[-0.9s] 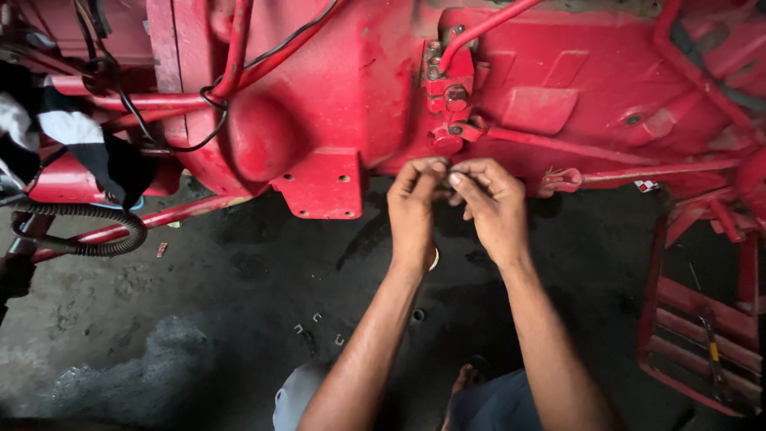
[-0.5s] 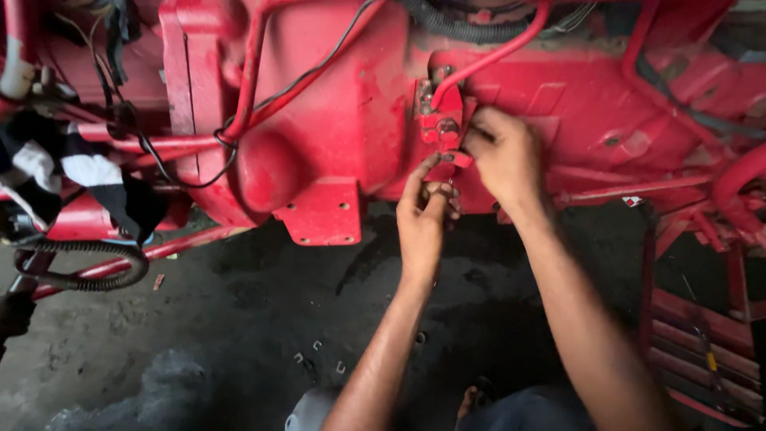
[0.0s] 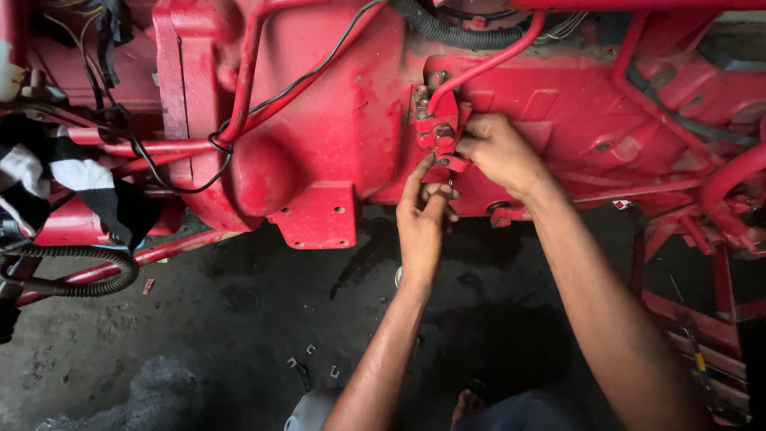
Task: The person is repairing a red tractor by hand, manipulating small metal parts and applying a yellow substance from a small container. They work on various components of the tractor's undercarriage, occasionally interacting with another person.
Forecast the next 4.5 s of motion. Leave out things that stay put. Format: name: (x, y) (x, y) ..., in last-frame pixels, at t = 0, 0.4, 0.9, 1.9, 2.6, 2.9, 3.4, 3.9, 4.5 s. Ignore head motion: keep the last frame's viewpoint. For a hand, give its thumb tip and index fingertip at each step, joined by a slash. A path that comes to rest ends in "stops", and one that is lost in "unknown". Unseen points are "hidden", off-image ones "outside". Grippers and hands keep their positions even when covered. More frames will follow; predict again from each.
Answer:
small metal washer: (445, 190) (443, 187) (432, 183) (467, 166) hidden hidden hidden hidden hidden
left hand: (441, 195)/(432, 156) (439, 191)/(433, 154) (429, 181)/(433, 167) (447, 175)/(452, 173) (441, 171)/(424, 152) (445, 169)/(434, 152) (443, 163)/(434, 147) (437, 167)/(439, 153) (438, 171)/(436, 154)
right hand: (451, 143)/(439, 143) (460, 147)/(447, 146) (467, 148)/(455, 139) (475, 167)/(468, 161) (485, 137)/(482, 136) (460, 143)/(453, 135) (468, 139)/(456, 130) (479, 149)/(469, 145) (478, 149)/(471, 145)

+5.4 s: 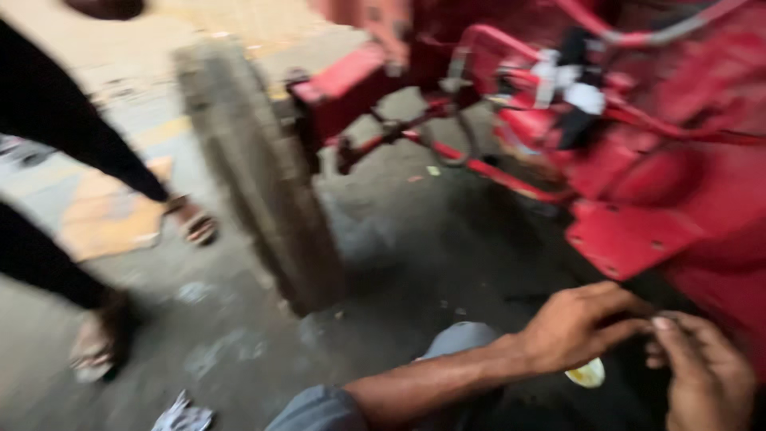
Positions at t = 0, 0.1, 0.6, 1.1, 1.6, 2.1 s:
left hand: (640, 330)/(640, 318) (580, 318)/(581, 306) (438, 297)/(445, 292) (392, 304)/(404, 314) outside outside
right hand: (661, 321)/(656, 317) (600, 311)/(593, 304) (289, 308)/(302, 240) (377, 360)/(363, 331) outside outside

